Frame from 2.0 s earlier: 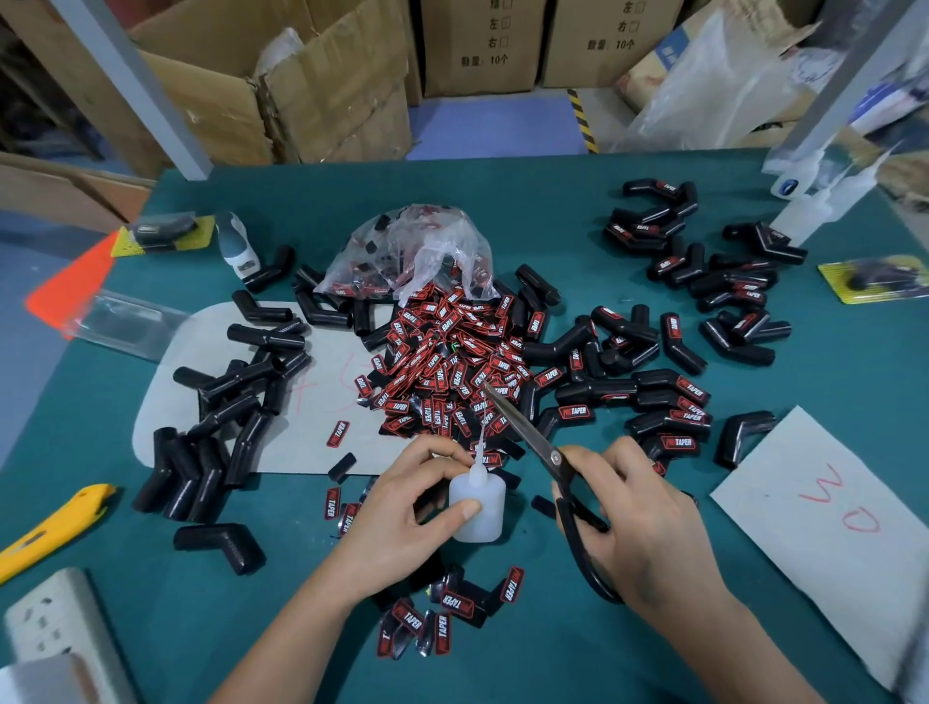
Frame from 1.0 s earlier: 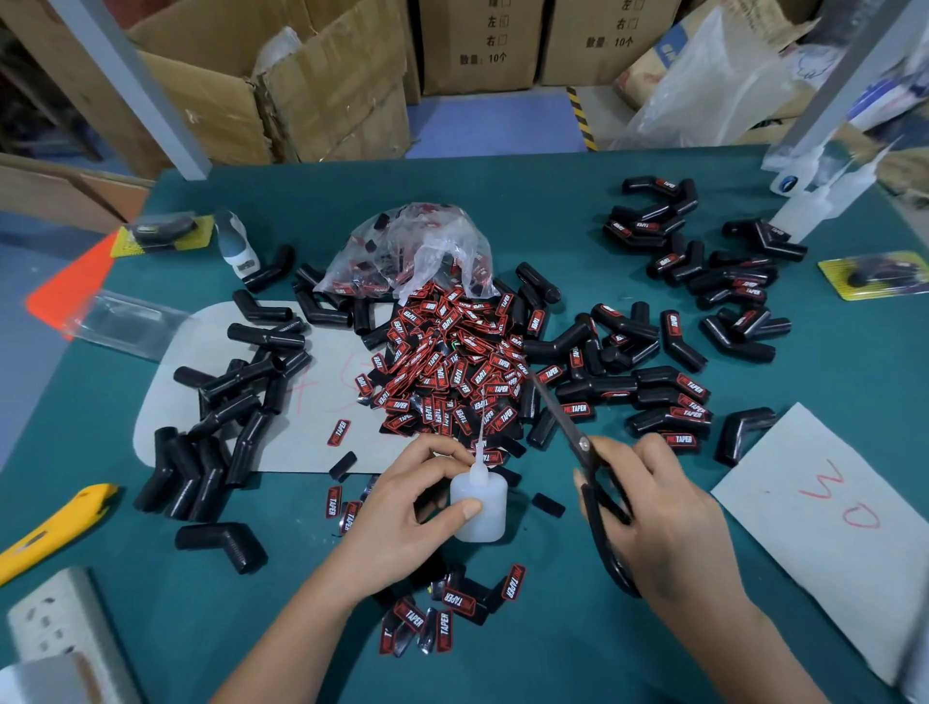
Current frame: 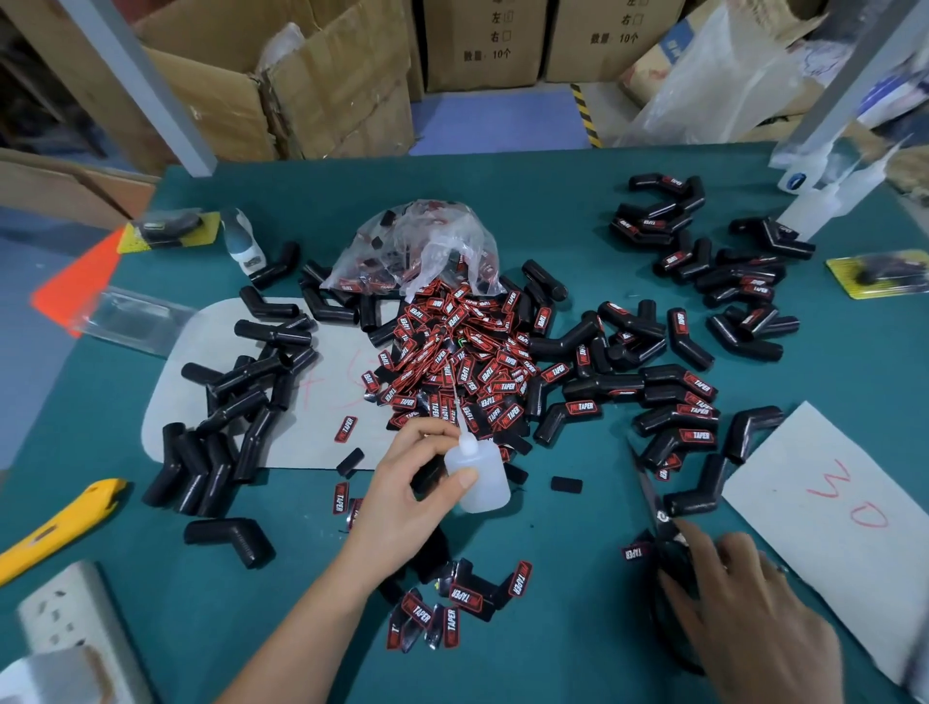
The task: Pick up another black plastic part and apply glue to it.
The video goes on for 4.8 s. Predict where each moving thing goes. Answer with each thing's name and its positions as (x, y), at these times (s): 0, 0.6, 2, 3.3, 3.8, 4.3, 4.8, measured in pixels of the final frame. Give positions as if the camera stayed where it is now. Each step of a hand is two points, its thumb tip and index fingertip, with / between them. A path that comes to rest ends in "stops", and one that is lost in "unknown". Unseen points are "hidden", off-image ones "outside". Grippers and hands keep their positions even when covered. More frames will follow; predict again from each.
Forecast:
black-handled scissors: (671, 549) (714, 577) stops
white glue bottle with needle tip: (478, 473) (509, 439) (576, 437) (592, 462) (582, 476) (574, 496) (577, 495)
black angled plastic part: (428, 475) (448, 425) (427, 423) stops
left hand: (471, 467)/(471, 453) (434, 433)/(453, 414) (414, 434)/(419, 405) stops
right hand: (669, 588)/(698, 545) (508, 456)/(503, 428) (602, 424)/(582, 431) (584, 456)/(596, 425) (572, 475)/(572, 452) (561, 494)/(575, 460) (562, 492)/(576, 462)

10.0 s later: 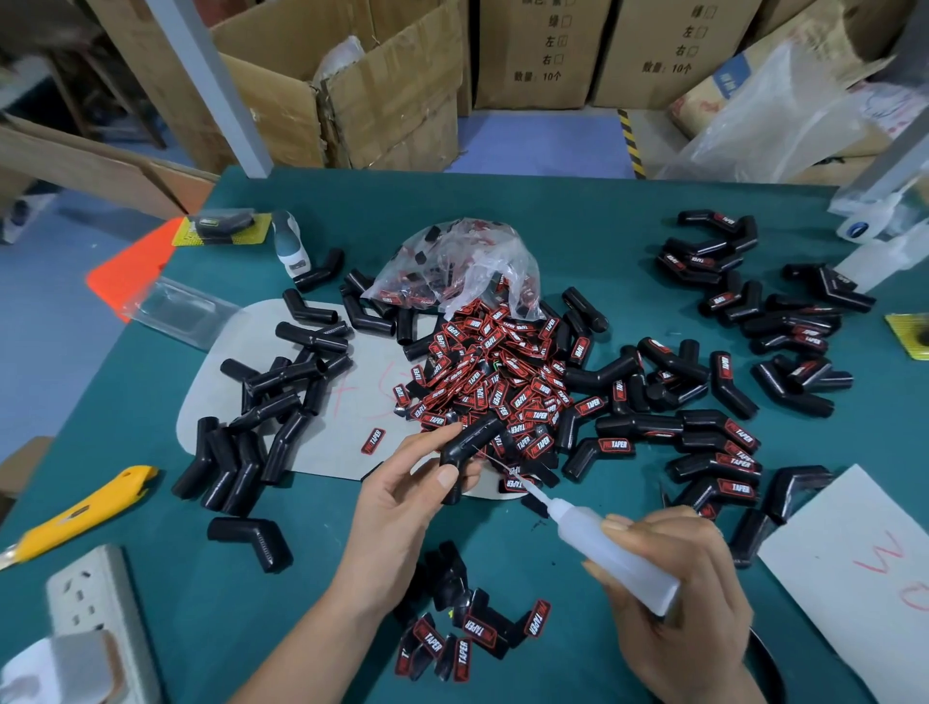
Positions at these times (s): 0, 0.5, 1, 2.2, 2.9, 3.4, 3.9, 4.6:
white glue bottle with needle tip: (615, 557) (615, 557) (616, 560) (625, 556) (634, 553) stops
right hand: (603, 545)/(611, 518) (598, 545)/(608, 519) (602, 547)/(608, 521) (609, 544)/(617, 518) (618, 540)/(632, 511) stops

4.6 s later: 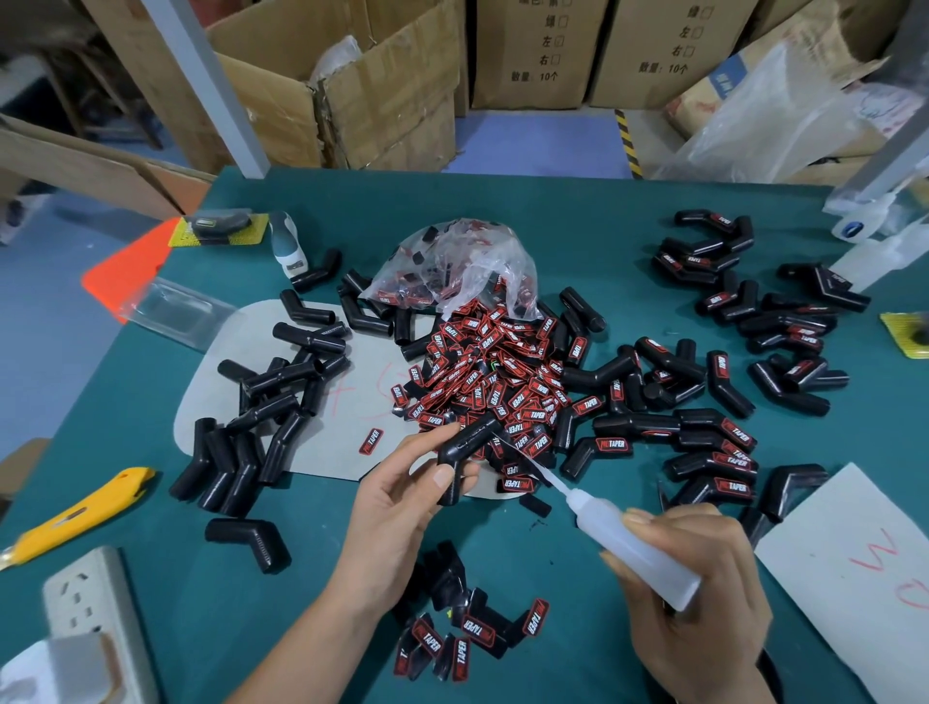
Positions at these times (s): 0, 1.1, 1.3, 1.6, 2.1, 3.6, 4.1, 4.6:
white glue bottle with needle tip: (634, 549) (627, 554) (628, 555) (629, 554) (636, 550) (653, 536) (633, 534) (676, 475)
right hand: (615, 540)/(631, 513) (608, 545)/(615, 517) (613, 543)/(616, 517) (613, 543)/(618, 513) (617, 544)/(631, 512) (639, 533)/(650, 500) (623, 526)/(635, 494) (656, 483)/(679, 448)

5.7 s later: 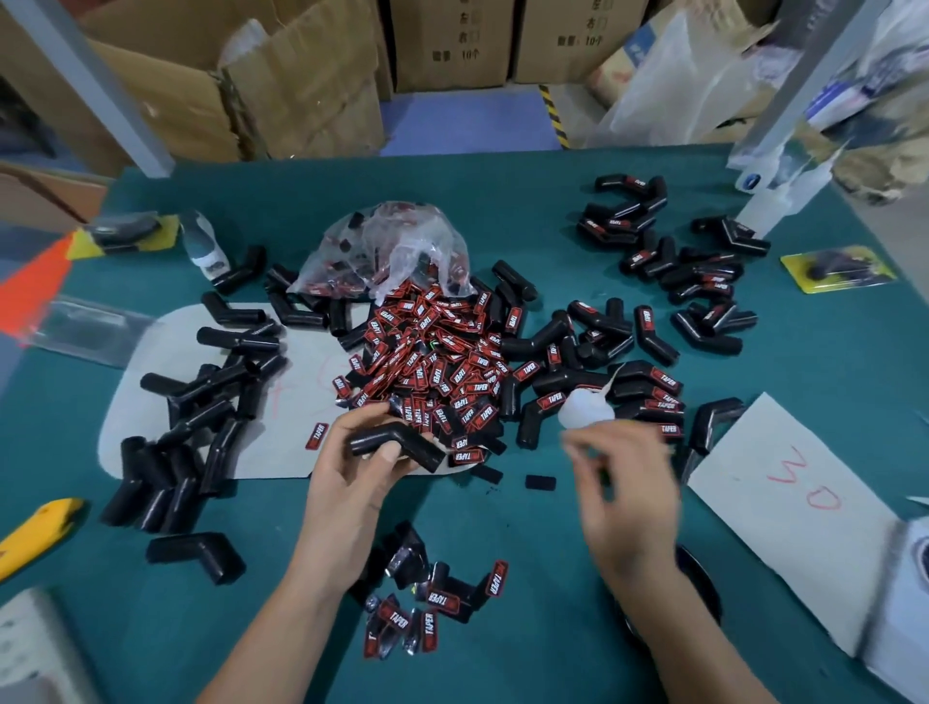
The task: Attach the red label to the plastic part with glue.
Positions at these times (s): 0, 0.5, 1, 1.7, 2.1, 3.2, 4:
black angled plastic part: (398, 438) (407, 441) (413, 448) (421, 452) (427, 456) stops
red TAPER label: hidden hidden (482, 430) (451, 478) (456, 481) (448, 490) (446, 489)
left hand: (395, 440)/(390, 412) (398, 445)/(395, 404) (407, 450)/(410, 414) (421, 458)/(424, 426) (426, 465)/(431, 429) stops
right hand: (572, 445)/(571, 427) (511, 450)/(494, 416) (491, 431)/(487, 431) (449, 481)/(457, 481) (448, 481)/(463, 484) (450, 491)/(460, 493) (446, 490)/(456, 493)

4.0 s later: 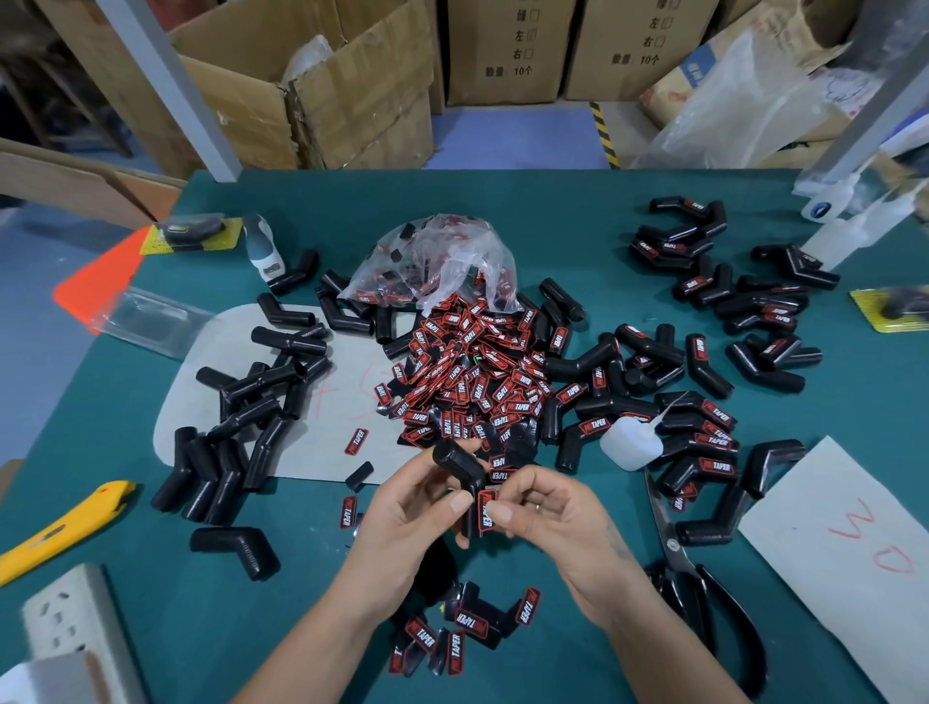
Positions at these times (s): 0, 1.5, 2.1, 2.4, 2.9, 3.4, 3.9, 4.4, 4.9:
black angled plastic part: (469, 476) (469, 476) (469, 475) (469, 475) (469, 475) (470, 475) (469, 476) (437, 459) (451, 473)
red TAPER label: (488, 509) (488, 509) (486, 510) (486, 510) (485, 510) (486, 510) (486, 504) (464, 463) (481, 472)
left hand: (467, 489)/(471, 444) (469, 491)/(472, 446) (468, 490)/(471, 445) (471, 486)/(472, 443) (468, 490)/(471, 445) (470, 491)/(474, 445) (471, 488)/(470, 449) (441, 463)/(430, 441) (464, 468)/(453, 446)
right hand: (488, 511)/(497, 515) (485, 509)/(498, 513) (485, 511)/(498, 513) (487, 510)/(499, 513) (483, 512)/(496, 513) (483, 511)/(496, 513) (486, 506)/(500, 500) (508, 470)/(492, 474) (492, 494)/(496, 488)

